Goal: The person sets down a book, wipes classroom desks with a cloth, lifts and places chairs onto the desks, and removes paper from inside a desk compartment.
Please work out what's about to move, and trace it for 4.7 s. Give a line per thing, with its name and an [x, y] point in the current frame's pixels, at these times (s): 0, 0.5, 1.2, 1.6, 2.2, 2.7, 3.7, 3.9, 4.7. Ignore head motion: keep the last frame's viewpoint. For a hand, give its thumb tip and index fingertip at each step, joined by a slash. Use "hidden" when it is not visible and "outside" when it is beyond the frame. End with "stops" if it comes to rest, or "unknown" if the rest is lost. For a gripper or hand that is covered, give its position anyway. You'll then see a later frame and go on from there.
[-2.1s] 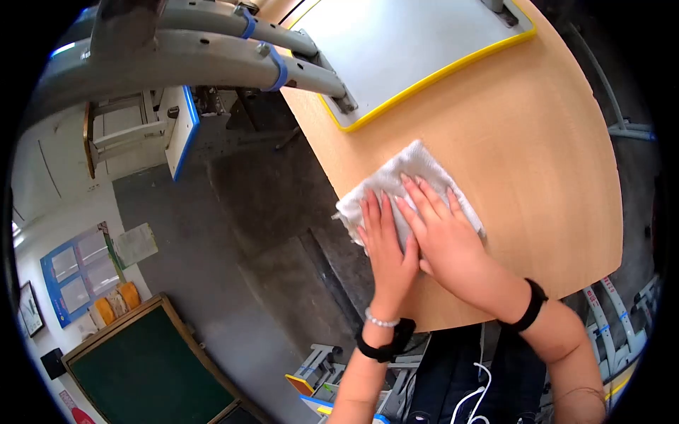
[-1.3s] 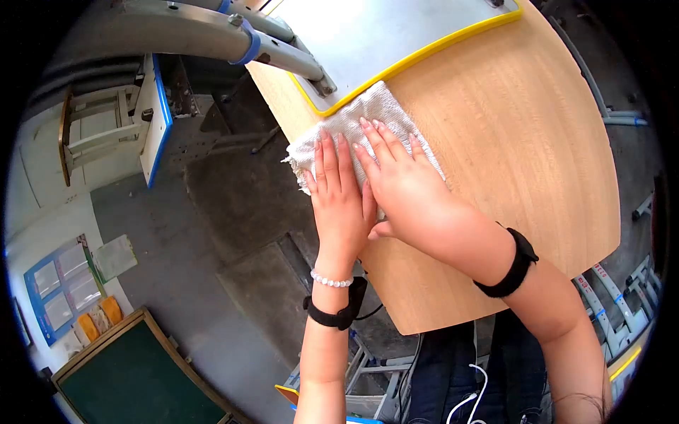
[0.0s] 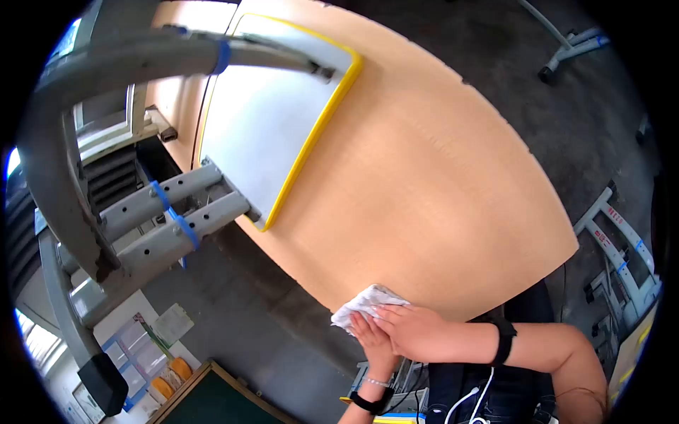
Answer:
white cleaning cloth: [369, 310] [393, 146] [485, 196] [454, 282] [373, 330] [468, 284] [367, 326] [383, 313] [638, 192]
left hand: [396, 327]/[368, 313] [415, 193]/[378, 149] [509, 228]/[484, 177] [471, 305]/[451, 272] [398, 346]/[371, 331] [489, 303]/[467, 277] [389, 343]/[367, 314] [416, 339]/[393, 304] [98, 49]/[107, 79]
right hand: [393, 345]/[378, 317] [431, 195]/[411, 150] [524, 238]/[511, 199] [477, 319]/[464, 291] [396, 354]/[380, 338] [492, 311]/[482, 291] [397, 338]/[367, 330] [406, 321]/[389, 313] [646, 216]/[650, 202]

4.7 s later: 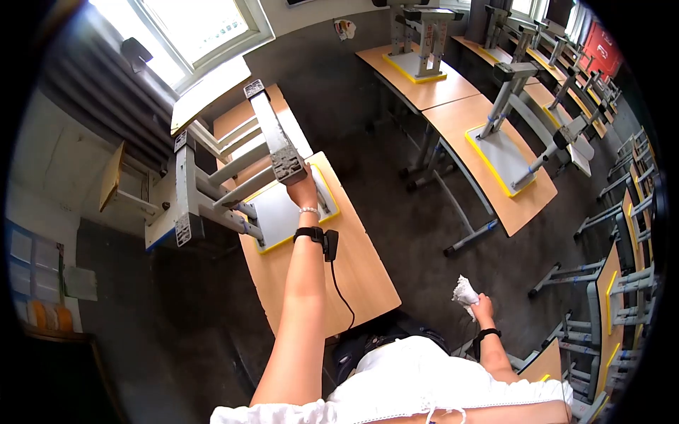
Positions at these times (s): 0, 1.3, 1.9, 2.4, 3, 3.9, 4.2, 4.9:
white cleaning cloth: [465, 294] [321, 288] [325, 300] [325, 301] [307, 330] [251, 300] [243, 268] [255, 240]
gray stool with yellow-edged seat: [246, 182] [271, 235] [271, 234] [270, 235] [280, 240] stops
left hand: [309, 164]/[296, 166] [279, 311]/[275, 299] [272, 315]/[269, 304] [273, 310]/[271, 291] [263, 387]/[262, 379] [194, 356]/[197, 354] [175, 283]/[178, 282] [193, 158]/[187, 145]
right hand: [472, 305]/[477, 299] [341, 295]/[331, 287] [337, 306]/[328, 296] [330, 310]/[316, 292] [319, 341]/[316, 332] [257, 306]/[257, 302] [248, 279]/[249, 273] [249, 247]/[254, 241]

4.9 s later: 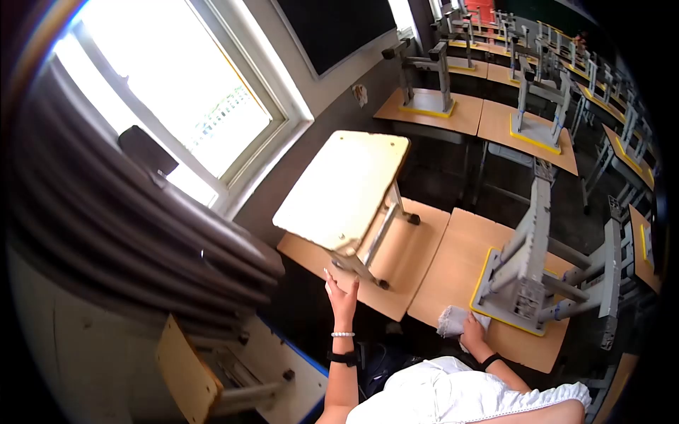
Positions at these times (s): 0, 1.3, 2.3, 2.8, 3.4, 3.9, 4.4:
white cleaning cloth: [459, 323] [432, 293] stops
wooden stool with white legs: [355, 212] [338, 203] [340, 219] [341, 223] [341, 225] [327, 233] [344, 191]
left hand: [357, 280]/[325, 270] [311, 229]/[305, 231] [316, 239]/[313, 248] [316, 241]/[318, 249] [310, 257]/[318, 265] [283, 246]/[296, 250] [288, 208]/[300, 205]
right hand: [462, 332]/[463, 324] [399, 246]/[408, 223] [382, 227]/[384, 235] [386, 229]/[390, 239] [389, 233]/[397, 245] [379, 220]/[383, 234] [401, 190]/[396, 191]

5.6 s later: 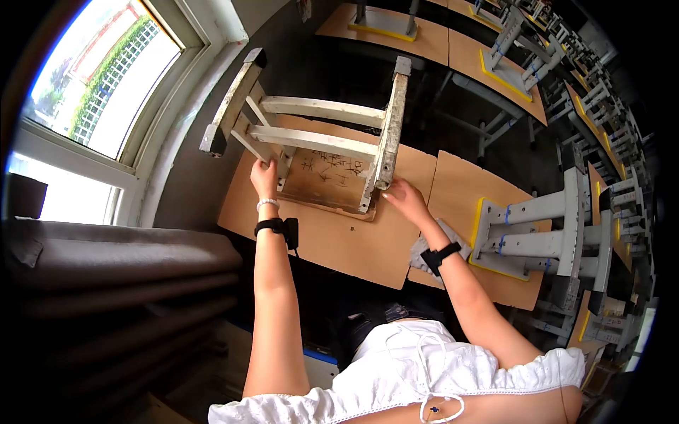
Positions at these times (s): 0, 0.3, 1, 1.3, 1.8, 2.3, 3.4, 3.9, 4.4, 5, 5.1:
white cleaning cloth: [437, 250] [437, 250] [439, 255] [425, 264] [418, 211] [409, 205] [350, 257] [297, 235] [322, 242] [328, 249] [344, 251]
wooden stool with white legs: [318, 138] [316, 142] [313, 160] [313, 160] [313, 160] [313, 160] [313, 160] [313, 160] [313, 161] [308, 155] [307, 154]
left hand: [275, 159]/[267, 157] [273, 160]/[266, 164] [310, 258]/[309, 266] [324, 254]/[323, 264] [364, 264]/[363, 251] [394, 255]/[397, 229] [343, 276]/[339, 262] [284, 253]/[283, 240] [312, 212]/[276, 200] unknown
right hand: [387, 194]/[391, 178] [376, 195]/[378, 179] [431, 261]/[441, 237] [409, 277]/[413, 248] [414, 203]/[417, 193] [400, 231]/[400, 212] [366, 291]/[349, 273] [312, 268]/[292, 251] [328, 286]/[312, 266] [344, 283]/[323, 264] [361, 284]/[339, 267]

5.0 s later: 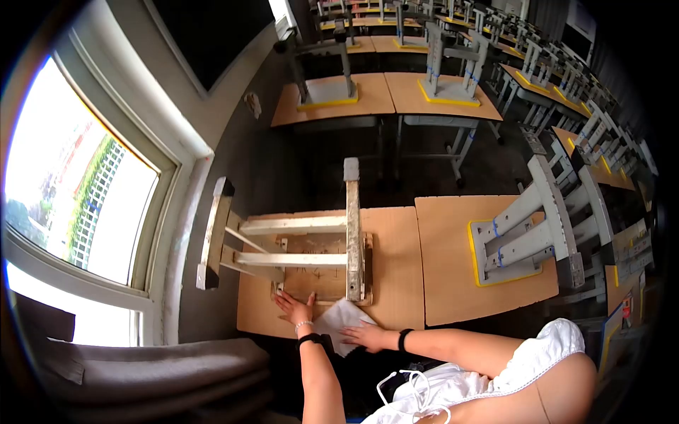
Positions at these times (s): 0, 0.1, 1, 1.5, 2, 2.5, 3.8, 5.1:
white cleaning cloth: [343, 325] [357, 323] [462, 300] stops
right hand: [367, 350]/[342, 340] [383, 346]/[357, 338] [459, 318]/[460, 309] [428, 311]/[440, 316] [417, 330]/[411, 345] [421, 329]/[406, 340] [395, 343]/[403, 341] [418, 334]/[412, 330]

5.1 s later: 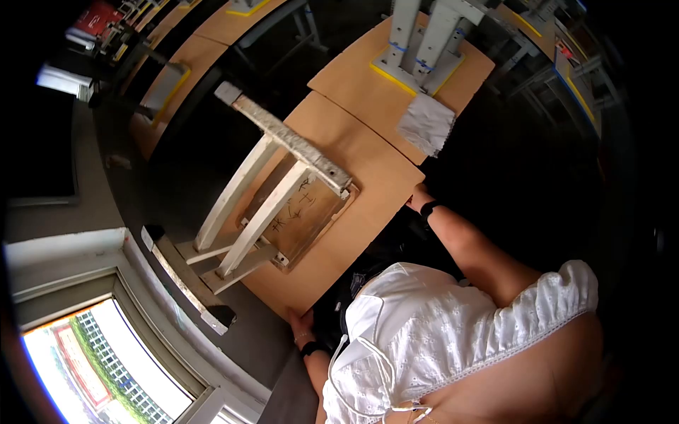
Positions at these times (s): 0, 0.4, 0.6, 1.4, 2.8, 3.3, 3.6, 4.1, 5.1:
white cleaning cloth: [426, 124] [426, 124] [426, 124] [426, 124] [426, 124] [424, 130] [429, 135] [487, 276] [424, 307]
light wood-top desk: [403, 85] [403, 85] [403, 85] [412, 73] [407, 84] stops
left hand: [290, 304]/[296, 298] [347, 283]/[350, 286] [369, 258]/[369, 267] [411, 164]/[414, 160] [419, 162]/[425, 162] [447, 200]/[446, 196] [491, 239]/[487, 231] [539, 305]/[533, 300] [443, 305]/[435, 317]
right hand: [417, 182]/[410, 184] [483, 174]/[469, 185] [496, 147]/[486, 155] [468, 80]/[465, 88] [470, 91]/[477, 106] [442, 135]/[425, 126] [446, 138]/[434, 137] [496, 270]/[490, 283] [439, 305]/[432, 320]

